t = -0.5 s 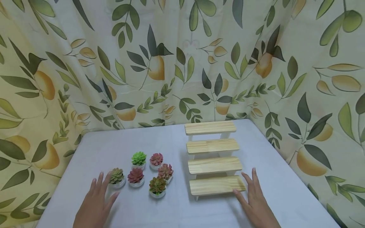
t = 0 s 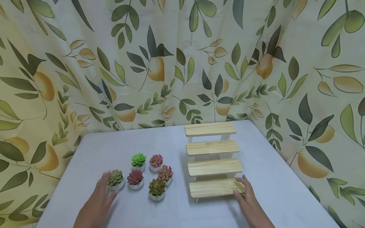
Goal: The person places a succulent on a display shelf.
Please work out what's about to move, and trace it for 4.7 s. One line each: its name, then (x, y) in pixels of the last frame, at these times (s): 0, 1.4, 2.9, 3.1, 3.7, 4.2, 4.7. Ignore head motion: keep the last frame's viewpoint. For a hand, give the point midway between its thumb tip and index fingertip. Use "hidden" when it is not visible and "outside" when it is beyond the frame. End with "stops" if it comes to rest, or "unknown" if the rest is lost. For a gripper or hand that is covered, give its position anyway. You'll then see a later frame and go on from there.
pale green succulent in white pot: (116, 180) (115, 180) (123, 163) (130, 160) (138, 155) (148, 147) (155, 142)
left hand: (122, 180) (124, 178) (130, 161) (136, 159) (145, 155) (155, 147) (162, 141)

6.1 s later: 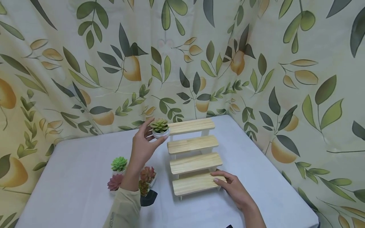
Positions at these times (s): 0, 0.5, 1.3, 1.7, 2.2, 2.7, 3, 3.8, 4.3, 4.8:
pale green succulent in white pot: (160, 128) (166, 123) (172, 121) stops
left hand: (167, 127) (173, 125) (179, 123) (180, 122) (181, 122) (181, 122) (180, 122) (170, 129) (159, 143) (152, 149)

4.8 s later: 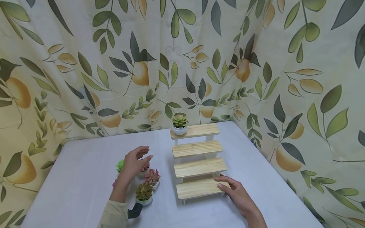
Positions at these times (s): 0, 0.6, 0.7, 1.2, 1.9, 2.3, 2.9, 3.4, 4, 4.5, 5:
left hand: (158, 151) (146, 153) (145, 154) (135, 156) (124, 165) (121, 174) (123, 179) (128, 185) (130, 185) (130, 185) (128, 183)

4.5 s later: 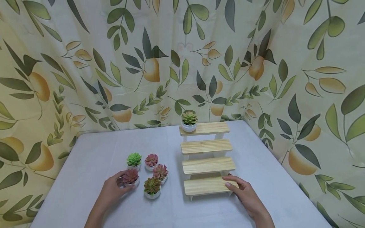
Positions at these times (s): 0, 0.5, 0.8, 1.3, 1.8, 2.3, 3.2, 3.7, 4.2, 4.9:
dark red succulent in white pot: (131, 177) (128, 176) (127, 175) (130, 171) (136, 165) (141, 162) (158, 159) (165, 155) (174, 153) (180, 150)
left hand: (139, 179) (137, 177) (136, 175) (140, 170) (144, 164) (151, 162) (166, 160) (173, 156) (182, 154) (187, 150)

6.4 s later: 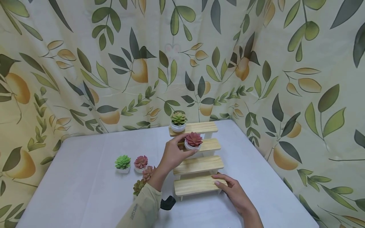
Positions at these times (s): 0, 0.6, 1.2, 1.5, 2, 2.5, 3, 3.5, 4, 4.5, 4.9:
dark red succulent in white pot: (193, 141) (202, 135) (207, 124) (207, 120) stops
left hand: (200, 142) (209, 136) (214, 124) (215, 120) (216, 119) (216, 120) (214, 119) (212, 122) (210, 125) (208, 129) (200, 134)

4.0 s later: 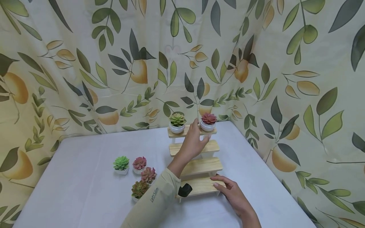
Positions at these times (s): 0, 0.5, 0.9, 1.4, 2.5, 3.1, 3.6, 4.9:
left hand: (209, 126) (207, 130) (199, 135) (183, 141) (153, 159) (150, 176) (150, 185) (147, 188)

